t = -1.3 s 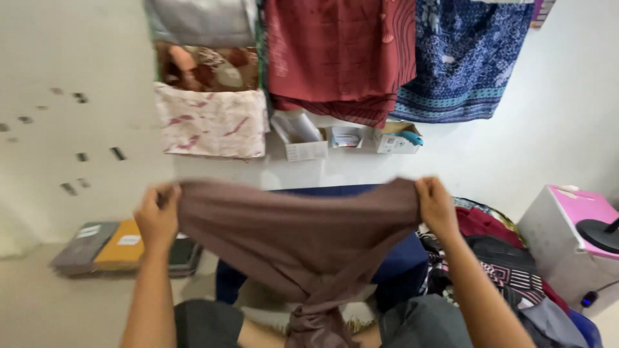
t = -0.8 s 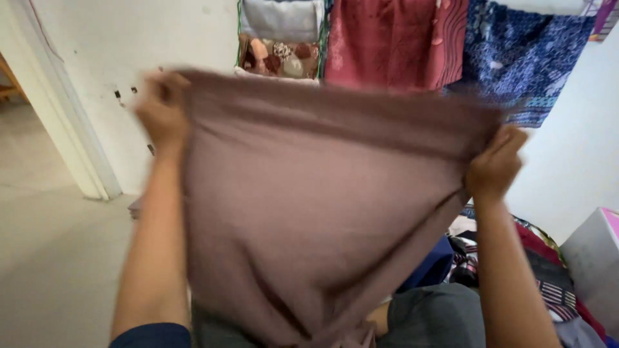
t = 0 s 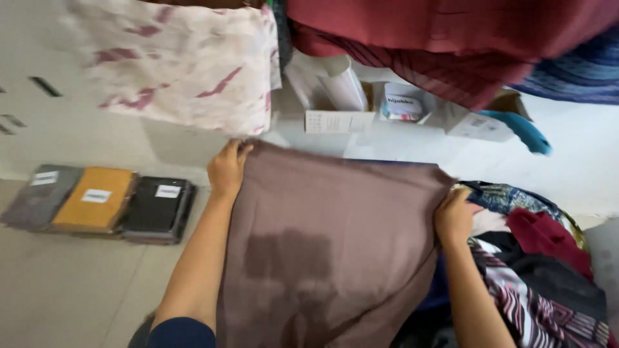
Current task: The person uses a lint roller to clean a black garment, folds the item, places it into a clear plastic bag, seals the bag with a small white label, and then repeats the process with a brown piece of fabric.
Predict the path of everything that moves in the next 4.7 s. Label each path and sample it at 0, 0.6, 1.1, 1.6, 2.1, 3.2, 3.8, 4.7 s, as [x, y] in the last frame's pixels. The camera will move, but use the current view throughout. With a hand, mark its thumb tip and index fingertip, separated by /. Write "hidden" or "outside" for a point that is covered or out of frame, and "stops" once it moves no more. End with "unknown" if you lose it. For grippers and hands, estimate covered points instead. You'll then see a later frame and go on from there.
brown fabric: [329, 246] [323, 232] [321, 224] [309, 244] [323, 264] [325, 260] [326, 236] [326, 236]
blue-handled lint roller: [511, 126] [511, 126] [511, 126] [511, 126] [511, 126] [511, 126] [511, 126] [512, 112]
left hand: [251, 149]/[238, 147] [252, 163]/[242, 163] [247, 161]/[236, 159] [203, 226]/[195, 234] [229, 283]/[215, 275] [256, 241]/[251, 225] [271, 214]/[260, 193] [234, 207]/[227, 193]
right hand: [450, 196]/[461, 196] [420, 185]/[428, 188] [416, 169]/[420, 172] [414, 253]/[418, 264] [401, 287]/[403, 280] [369, 256]/[370, 236] [364, 221]/[367, 195] [524, 126]/[529, 120]

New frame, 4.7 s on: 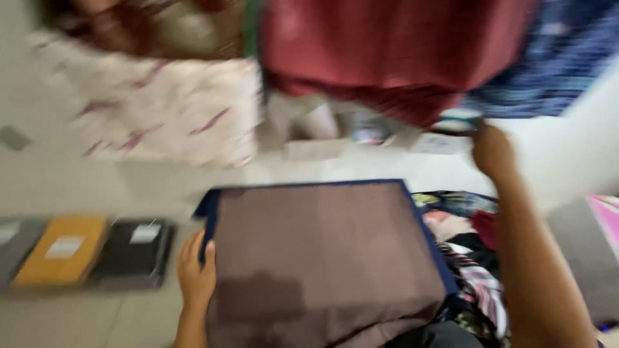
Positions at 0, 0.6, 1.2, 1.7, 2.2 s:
blue-handled lint roller: [464, 126] [236, 276] [281, 310] [223, 201] [310, 290]
left hand: [212, 247]/[203, 232] [164, 263]/[167, 254] [197, 258]/[186, 248] [226, 261]/[210, 246] [228, 264]/[211, 248]
right hand: [475, 136]/[478, 130] [257, 291]/[251, 272] [309, 333]/[301, 305] [234, 219]/[234, 201] [329, 317]/[326, 292]

